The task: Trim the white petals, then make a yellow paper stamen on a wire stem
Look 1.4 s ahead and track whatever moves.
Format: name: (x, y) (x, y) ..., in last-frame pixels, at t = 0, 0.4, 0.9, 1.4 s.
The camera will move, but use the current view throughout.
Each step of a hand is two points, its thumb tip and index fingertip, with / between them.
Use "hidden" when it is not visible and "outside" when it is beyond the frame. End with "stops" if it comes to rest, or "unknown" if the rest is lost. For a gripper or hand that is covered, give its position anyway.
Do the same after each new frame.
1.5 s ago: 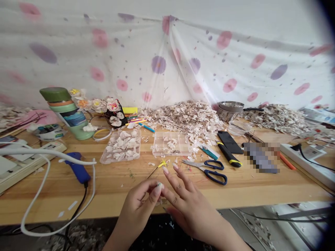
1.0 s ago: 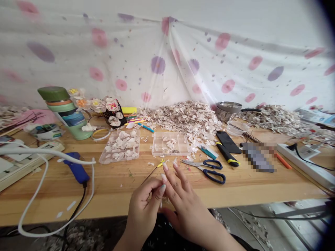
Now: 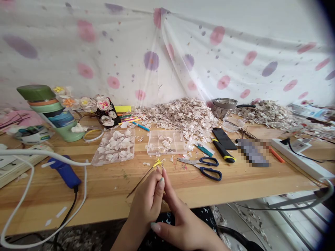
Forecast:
left hand: (161, 179)/(165, 186) (163, 181)/(168, 187) (163, 180)/(166, 188) (156, 178)/(155, 190)
right hand: (153, 233)/(163, 172) (153, 234)/(165, 172) (158, 232)/(166, 175) (165, 215)/(154, 180)

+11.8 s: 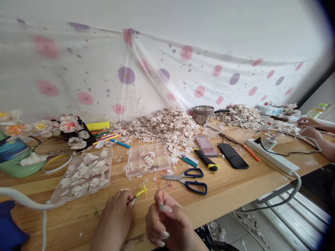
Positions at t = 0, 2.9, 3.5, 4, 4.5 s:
yellow paper stamen on wire stem: (141, 192) hidden hidden (147, 202) (137, 205)

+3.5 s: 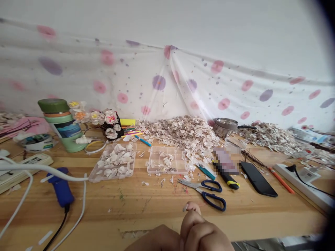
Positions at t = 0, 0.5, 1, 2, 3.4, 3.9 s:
yellow paper stamen on wire stem: hidden (159, 201) (149, 201) (148, 199) (142, 221) (121, 221)

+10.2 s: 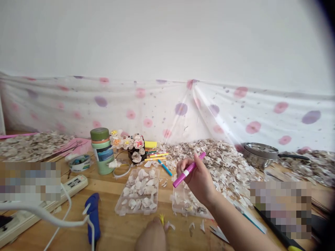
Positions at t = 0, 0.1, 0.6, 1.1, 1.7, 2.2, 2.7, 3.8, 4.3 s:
yellow paper stamen on wire stem: (162, 220) (170, 214) (220, 173) (237, 174) (244, 188) (238, 165) (222, 151) (194, 147) (211, 158)
magenta marker pen: (190, 169) (202, 175) (316, 179) (289, 165) (277, 163) (291, 162) (278, 160) outside (280, 167)
magenta marker cap: (179, 180) (191, 193) (265, 185) (263, 180) (260, 175) (260, 170) (241, 158) (216, 154) (235, 167)
left hand: (157, 224)/(159, 228) (152, 227)/(158, 223) (231, 177)/(226, 174) (239, 175)/(257, 179) (254, 190)/(257, 198) (261, 171)/(249, 183) (253, 160)/(233, 152) (220, 145)/(210, 164) (252, 164)/(232, 173)
right hand: (194, 151)/(185, 171) (206, 153)/(195, 176) (313, 153)/(277, 175) (256, 160)/(259, 168) (263, 158)/(261, 166) (275, 148)/(269, 155) (269, 150)/(264, 155) outside (286, 164)/(292, 161)

